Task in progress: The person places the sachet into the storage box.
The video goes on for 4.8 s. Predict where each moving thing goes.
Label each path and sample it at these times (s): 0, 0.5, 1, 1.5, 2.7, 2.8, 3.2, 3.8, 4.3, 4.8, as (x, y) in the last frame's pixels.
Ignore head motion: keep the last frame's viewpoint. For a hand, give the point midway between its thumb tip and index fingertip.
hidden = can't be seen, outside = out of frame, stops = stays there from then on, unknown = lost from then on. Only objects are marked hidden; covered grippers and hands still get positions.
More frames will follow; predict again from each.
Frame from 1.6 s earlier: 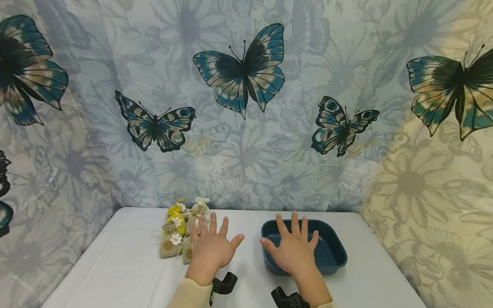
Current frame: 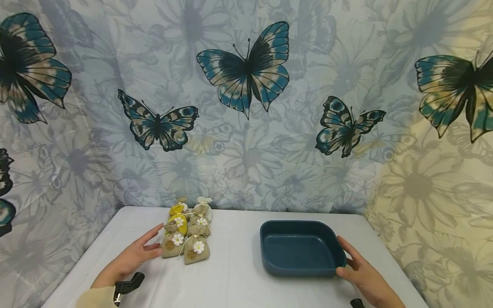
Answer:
tan burlap sachet with white flower: (173, 245) (173, 245) (173, 245) (173, 245) (170, 244) (170, 244) (169, 244) (178, 237) (206, 223) (245, 222)
left hand: (168, 237) (176, 240) (179, 245) (180, 246) (176, 244) (176, 244) (176, 242) (184, 234) (212, 222) (251, 219)

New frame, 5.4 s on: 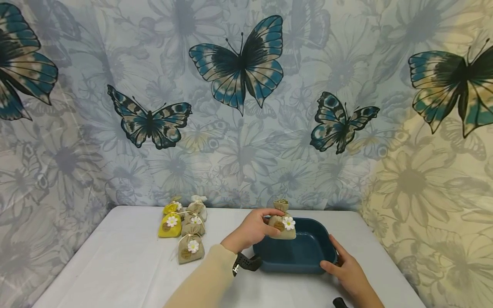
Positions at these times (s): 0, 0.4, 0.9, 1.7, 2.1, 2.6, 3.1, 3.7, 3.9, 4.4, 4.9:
tan burlap sachet with white flower: (283, 227) (302, 232) (308, 237) stops
left hand: (290, 226) (309, 232) (316, 238) (314, 238) (315, 238) (312, 232) (298, 224) (256, 224) (249, 227) (219, 233) (196, 233)

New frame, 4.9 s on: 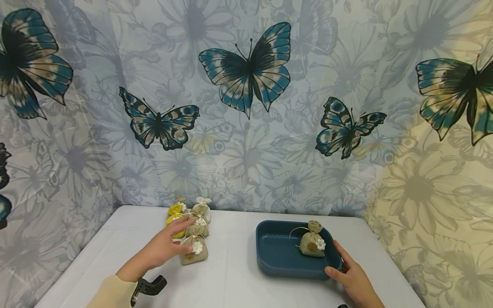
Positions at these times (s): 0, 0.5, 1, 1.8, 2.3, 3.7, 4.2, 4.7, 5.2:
tan burlap sachet with white flower: (194, 251) (194, 251) (194, 251) (194, 251) (196, 253) (197, 256) (199, 258) (204, 259) (212, 254)
left hand: (201, 234) (196, 236) (198, 240) (201, 248) (204, 252) (204, 258) (207, 259) (212, 258) (219, 252)

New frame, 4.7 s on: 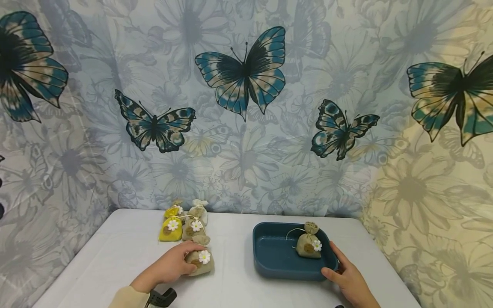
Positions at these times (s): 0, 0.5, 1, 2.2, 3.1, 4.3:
tan burlap sachet with white flower: (200, 261) (209, 256) (223, 246) (258, 235) (279, 236) (290, 241)
left hand: (209, 260) (216, 254) (230, 244) (265, 234) (286, 236) (298, 242)

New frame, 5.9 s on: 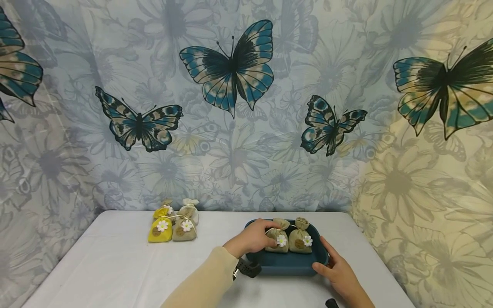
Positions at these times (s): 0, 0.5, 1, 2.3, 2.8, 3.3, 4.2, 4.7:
left hand: (287, 238) (281, 234) (255, 228) (166, 219) (163, 226) (165, 230) (167, 238) (167, 242)

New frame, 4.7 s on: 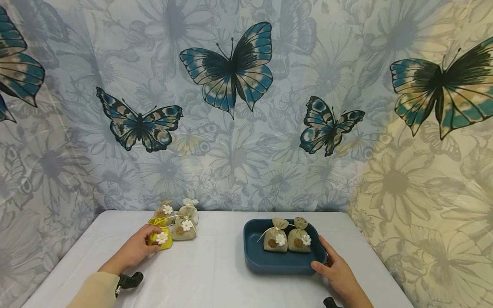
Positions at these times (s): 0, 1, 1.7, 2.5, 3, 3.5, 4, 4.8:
yellow sachet with white flower: (160, 239) (168, 250) (186, 250) (226, 234) (256, 226) (264, 231) (261, 233) (259, 234)
left hand: (167, 242) (175, 249) (193, 250) (233, 230) (260, 223) (270, 229) (268, 232) (266, 234)

